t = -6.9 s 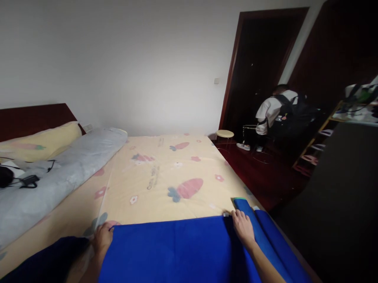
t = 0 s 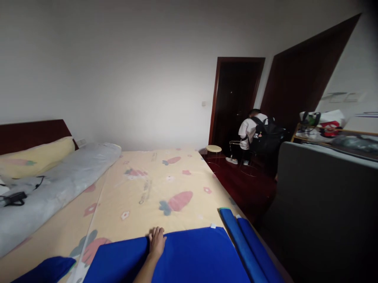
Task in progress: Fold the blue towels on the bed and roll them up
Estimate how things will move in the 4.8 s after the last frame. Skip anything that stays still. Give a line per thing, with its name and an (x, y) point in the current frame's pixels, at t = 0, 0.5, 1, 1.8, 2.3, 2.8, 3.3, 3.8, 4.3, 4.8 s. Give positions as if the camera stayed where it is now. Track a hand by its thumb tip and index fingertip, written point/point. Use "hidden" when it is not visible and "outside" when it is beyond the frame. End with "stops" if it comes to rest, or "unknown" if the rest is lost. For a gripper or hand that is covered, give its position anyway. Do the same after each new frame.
blue towel with white tag: (169, 260) (163, 259) (160, 236) (158, 231) (161, 232) (162, 236) (161, 227) (166, 212) (170, 233) (174, 265)
left hand: (163, 238)/(165, 233) (149, 216)/(148, 220) (83, 242)/(88, 235) (63, 254)/(76, 231) (80, 254)/(89, 229) (96, 249)/(96, 239) (101, 233)/(99, 232) (126, 193)/(123, 195) (126, 282)/outside outside

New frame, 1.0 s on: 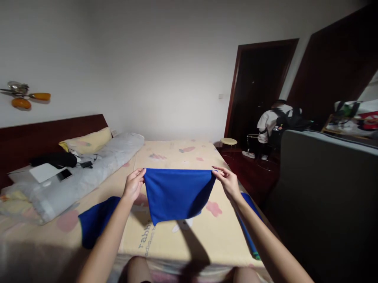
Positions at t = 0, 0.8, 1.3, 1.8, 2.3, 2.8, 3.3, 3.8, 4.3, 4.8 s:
blue towel with white tag: (178, 193) (177, 189) (179, 191) (179, 195) (179, 191) (182, 183) (185, 199) (187, 221) stops
left hand: (147, 170)/(145, 171) (143, 169)/(142, 166) (148, 172)/(146, 168) (149, 178)/(148, 177) (150, 174)/(148, 175) (159, 160)/(157, 161) (160, 209)/(162, 212) (158, 249)/(161, 252) (181, 245)/(182, 231) (175, 234)/(177, 221)
right hand: (212, 171)/(211, 168) (210, 163)/(209, 158) (211, 164)/(209, 161) (207, 169)/(206, 168) (208, 168)/(208, 169) (204, 157)/(207, 160) (214, 207)/(213, 209) (222, 254)/(219, 251) (190, 248)/(187, 235) (193, 238)/(192, 225)

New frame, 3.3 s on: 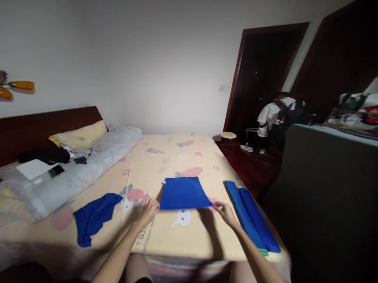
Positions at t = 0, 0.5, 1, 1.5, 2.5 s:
blue towel with white tag: (184, 193) (186, 215) stops
left hand: (157, 206)/(159, 208) (156, 245)/(159, 247) (179, 241)/(181, 226) (173, 229)/(176, 216) (177, 195)/(177, 187)
right hand: (213, 203)/(213, 206) (221, 248)/(217, 245) (188, 243)/(185, 230) (192, 233)/(190, 221) (187, 198)/(186, 190)

